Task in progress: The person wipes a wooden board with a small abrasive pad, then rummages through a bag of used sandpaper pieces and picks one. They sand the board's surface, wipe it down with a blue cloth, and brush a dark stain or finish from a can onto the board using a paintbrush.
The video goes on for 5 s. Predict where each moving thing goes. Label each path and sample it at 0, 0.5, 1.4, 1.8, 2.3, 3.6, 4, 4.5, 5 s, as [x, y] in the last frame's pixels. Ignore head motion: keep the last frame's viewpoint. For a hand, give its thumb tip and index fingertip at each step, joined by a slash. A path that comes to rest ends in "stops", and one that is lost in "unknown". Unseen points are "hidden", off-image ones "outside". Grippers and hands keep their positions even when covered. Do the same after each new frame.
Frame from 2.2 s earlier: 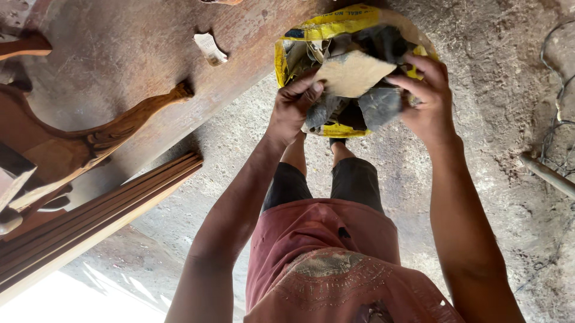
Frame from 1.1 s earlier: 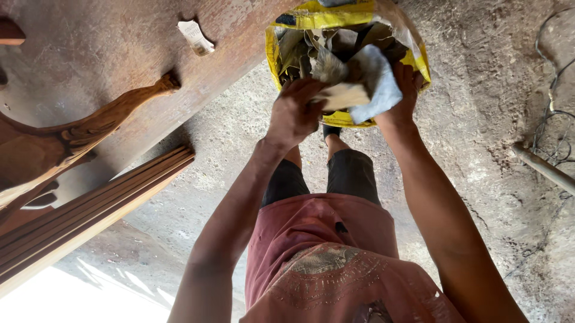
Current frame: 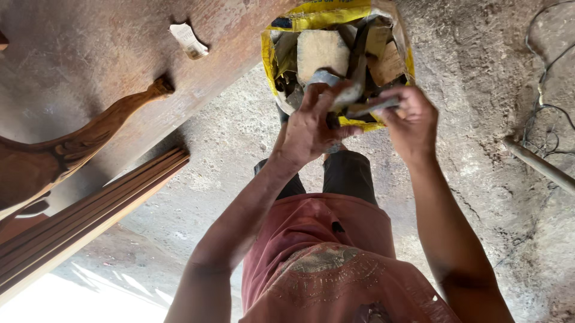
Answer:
dark round sandpaper piece: hidden [303, 97] [295, 63] [276, 84] [332, 81] [318, 77] [303, 93] [284, 117] [258, 157]
blue-grey sandpaper piece: hidden hidden hidden hidden [413, 73] [357, 94] [353, 109] [395, 117] [289, 131]
left hand: [351, 118]/[341, 88] [296, 101]/[295, 91] [310, 81]/[307, 67] [271, 91]/[273, 71] [334, 98]/[339, 83] [347, 90]/[340, 101] [345, 92]/[338, 96] [274, 91]/[279, 104] [239, 148]/[262, 145]
right hand: [375, 100]/[383, 93] [366, 40]/[373, 14] [361, 44]/[364, 15] [377, 25]/[372, 18] [425, 64]/[427, 68] [363, 92]/[381, 75] [363, 92]/[372, 88] [393, 80]/[403, 85] [301, 139]/[309, 106]

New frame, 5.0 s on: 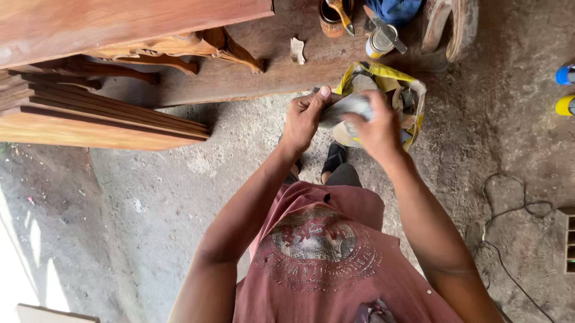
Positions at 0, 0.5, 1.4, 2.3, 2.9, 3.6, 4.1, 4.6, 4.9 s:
dark round sandpaper piece: [331, 108] [405, 104] [303, 100] hidden hidden hidden hidden hidden hidden
blue-grey sandpaper piece: [350, 108] [430, 142] [330, 119] [190, 116] outside [137, 59] [183, 51] [127, 64] [152, 61]
left hand: [329, 94]/[335, 104] [387, 107]/[395, 84] [298, 112]/[295, 96] [177, 107]/[156, 65] [58, 6]/outside [63, 3]/outside [61, 1]/outside outside [69, 1]/outside
right hand: [355, 115]/[369, 100] [433, 137]/[430, 142] [337, 120]/[338, 111] [199, 99]/[197, 92] [243, 1]/outside [154, 75]/[140, 69] [191, 71]/[178, 59] [142, 76]/[131, 70] [163, 71]/[149, 62]

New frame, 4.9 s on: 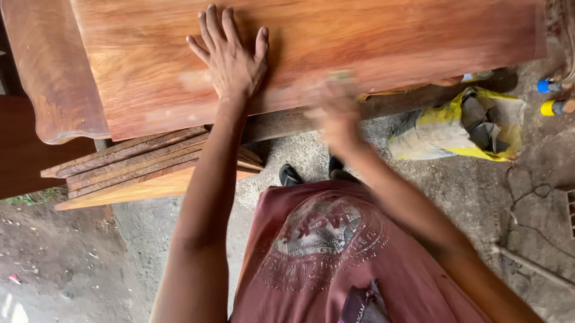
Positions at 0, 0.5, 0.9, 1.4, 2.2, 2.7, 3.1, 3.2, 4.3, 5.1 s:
blue-grey sandpaper piece: [336, 86] [345, 77] [489, 29] [423, 35] [520, 9] [478, 49] [323, 115] [327, 106] [295, 76] [276, 75]
left hand: [262, 29]/[223, 9] [260, 33]/[219, 15] [262, 33]/[222, 14] [257, 31]/[223, 17] [257, 36]/[222, 19] [259, 30]/[228, 9] [309, 107]/[318, 111] [309, 100]/[318, 101] [283, 97]/[277, 68] [247, 91]/[242, 63]
right hand: [343, 95]/[336, 88] [374, 81]/[367, 70] [470, 59]/[467, 42] [382, 71]/[380, 54] [458, 29]/[465, 1] [437, 68]/[437, 60] [330, 108]/[330, 99] [335, 99]/[332, 87] outside outside

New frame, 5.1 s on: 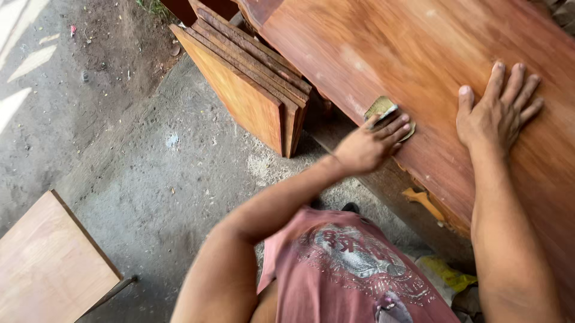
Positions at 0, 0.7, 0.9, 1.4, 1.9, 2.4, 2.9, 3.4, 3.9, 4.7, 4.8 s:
blue-grey sandpaper piece: [388, 118] [373, 62] [315, 13] [354, 17] [342, 16] [298, 35] [275, 16] [360, 77] outside [287, 6] [322, 44]
left hand: [357, 105]/[378, 85] [362, 86]/[378, 63] [331, 46]/[342, 21] [368, 51]/[378, 25] [342, 37]/[350, 13] [310, 51]/[310, 28] [290, 41]/[296, 13] [334, 63]/[345, 45] [325, 11]/outside [307, 41]/[317, 15] [324, 55]/[327, 34]
right hand: [465, 88]/[504, 61] [462, 94]/[502, 66] [464, 93]/[505, 66] [463, 97]/[503, 70] [457, 98]/[497, 71] [463, 98]/[503, 70] [467, 96]/[507, 69] [467, 99]/[508, 72] [463, 100]/[501, 72] [460, 92]/[498, 65] [456, 87]/[494, 59]

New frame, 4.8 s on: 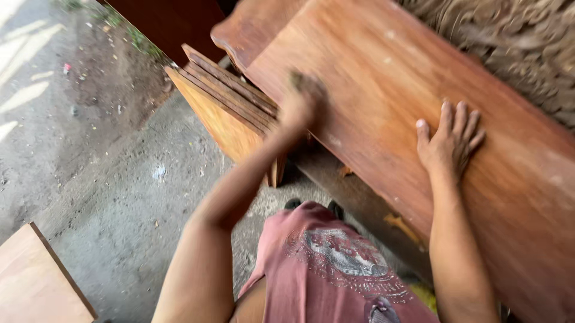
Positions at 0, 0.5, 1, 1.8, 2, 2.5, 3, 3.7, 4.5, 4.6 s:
blue-grey sandpaper piece: [305, 86] [376, 141] [414, 164] [407, 115] [489, 174] [434, 140] [347, 41] [326, 24] [342, 29] [343, 30]
left hand: [308, 96]/[310, 78] [373, 126]/[374, 129] [370, 135]/[370, 116] [310, 33]/[289, 17] [313, 36]/[292, 18] [310, 41]/[290, 24] [304, 39]/[281, 24] [294, 41]/[269, 25] [294, 48]/[267, 30] [295, 50]/[268, 31]
right hand: [421, 123]/[448, 100] [383, 132]/[384, 129] [428, 165]/[418, 170] [397, 122]/[397, 106] [479, 162]/[478, 158] [423, 155]/[431, 128] [334, 50]/[336, 32] [317, 39]/[314, 26] [326, 35]/[324, 30] [335, 44]/[332, 33]

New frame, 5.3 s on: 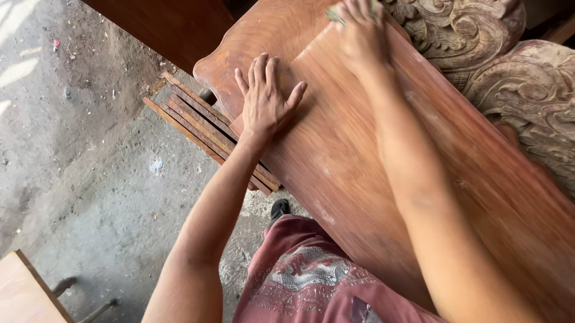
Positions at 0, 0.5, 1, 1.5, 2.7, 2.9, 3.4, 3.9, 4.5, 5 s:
blue-grey sandpaper piece: [352, 11] [354, 8] [375, 33] [409, 83] [380, 31] [507, 166] [387, 34] [423, 128] [427, 149] [431, 156]
left hand: [302, 83]/[271, 58] [305, 84]/[273, 58] [305, 85]/[272, 57] [306, 83]/[278, 56] [364, 48]/[357, 10] [367, 57]/[355, 13] [362, 49]/[352, 7] [372, 57]/[360, 10] [421, 77]/[414, 44] [443, 124]/[448, 78]
right hand: [343, 26]/[345, 3] [342, 26]/[346, 2] [362, 46]/[363, 25] [394, 91]/[398, 68] [379, 55]/[379, 25] [487, 175]/[503, 148] [388, 62]/[396, 32] [407, 138]/[431, 117] [412, 162]/[425, 142] [422, 165]/[425, 158]

